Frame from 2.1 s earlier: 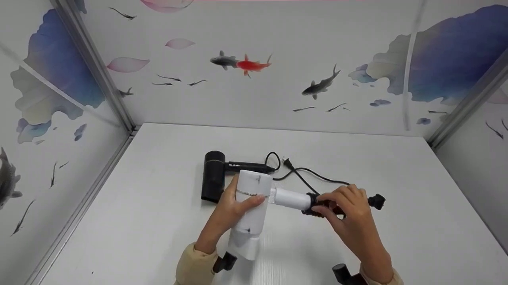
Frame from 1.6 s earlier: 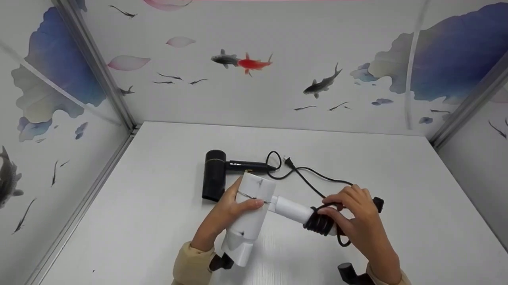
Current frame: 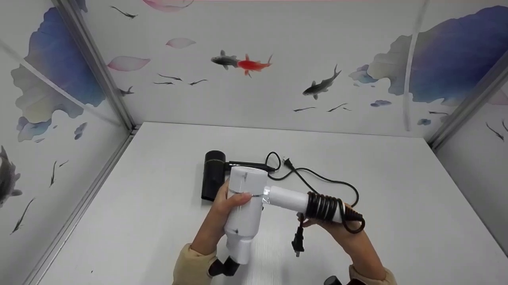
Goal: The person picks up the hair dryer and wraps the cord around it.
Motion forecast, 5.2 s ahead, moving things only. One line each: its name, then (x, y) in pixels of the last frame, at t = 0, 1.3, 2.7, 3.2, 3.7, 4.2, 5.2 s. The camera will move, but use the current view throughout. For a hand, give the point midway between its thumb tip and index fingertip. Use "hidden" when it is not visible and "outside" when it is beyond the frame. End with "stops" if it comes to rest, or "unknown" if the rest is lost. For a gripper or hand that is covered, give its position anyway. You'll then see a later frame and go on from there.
white hair dryer: (248, 203) (249, 198) (252, 202) (258, 201) (263, 204) (319, 156) (391, 177)
left hand: (253, 187) (255, 182) (260, 185) (256, 183) (257, 183) (263, 179) (269, 187)
right hand: (305, 213) (297, 215) (305, 199) (296, 203) (296, 199) (318, 187) (385, 189)

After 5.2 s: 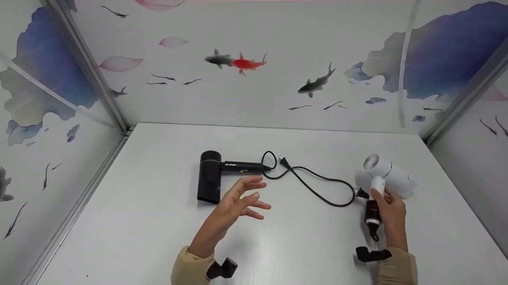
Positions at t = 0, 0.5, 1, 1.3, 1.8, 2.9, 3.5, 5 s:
black hair dryer: (211, 172) (211, 172) (211, 172) (211, 172) (211, 172) (211, 174) (211, 184) (242, 190)
right hand: (381, 186) (378, 189) (378, 190) (379, 191) (386, 181) (342, 178) (336, 180) (346, 172)

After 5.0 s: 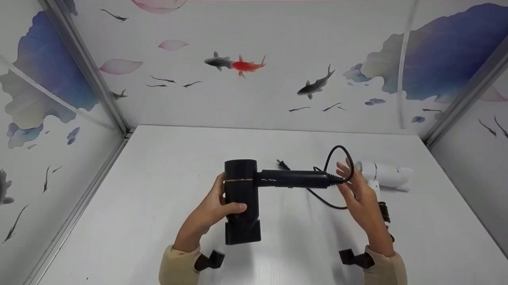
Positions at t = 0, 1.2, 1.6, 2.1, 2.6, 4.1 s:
left hand: (243, 187) (240, 178) (239, 173) (245, 178) (245, 183) (236, 173)
right hand: (346, 173) (311, 195) (314, 201) (332, 197) (338, 192) (310, 200)

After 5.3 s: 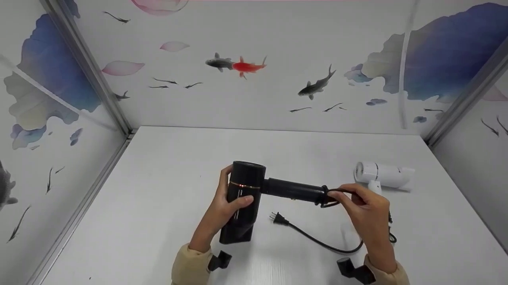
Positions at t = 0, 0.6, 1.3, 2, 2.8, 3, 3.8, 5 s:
black hair dryer: (244, 195) (240, 199) (237, 192) (235, 186) (227, 183) (225, 182) (240, 189) (243, 201)
left hand: (250, 181) (248, 184) (240, 178) (234, 172) (226, 171) (223, 169) (243, 175) (249, 188)
right hand: (337, 194) (341, 191) (331, 191) (310, 194) (303, 202) (301, 202) (318, 195) (342, 192)

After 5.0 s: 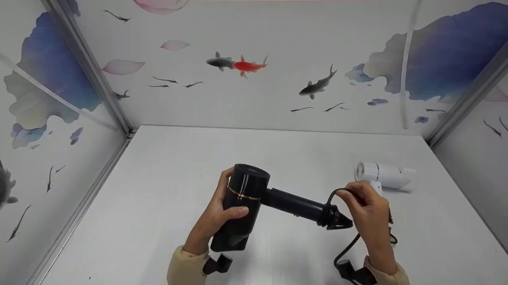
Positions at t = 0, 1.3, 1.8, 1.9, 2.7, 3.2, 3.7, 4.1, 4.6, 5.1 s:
black hair dryer: (243, 202) (234, 186) (238, 188) (239, 189) (239, 188) (246, 192) (247, 195) (245, 201) (246, 203) (235, 194)
left hand: (250, 188) (233, 173) (238, 174) (239, 174) (240, 175) (249, 177) (253, 181) (254, 187) (253, 189) (244, 183)
right hand: (343, 193) (301, 201) (302, 204) (303, 204) (312, 199) (322, 194) (328, 194) (320, 203) (324, 206) (318, 196)

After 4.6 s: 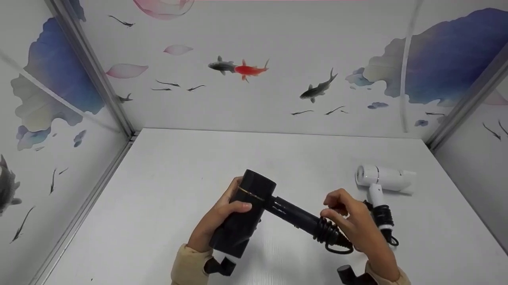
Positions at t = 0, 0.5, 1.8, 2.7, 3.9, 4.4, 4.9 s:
black hair dryer: (248, 205) (237, 196) (243, 191) (250, 203) (242, 197) (239, 190) (243, 192)
left hand: (255, 191) (246, 185) (246, 177) (257, 190) (244, 182) (240, 177) (247, 178)
right hand: (326, 208) (320, 198) (323, 199) (332, 198) (312, 203) (302, 209) (310, 209)

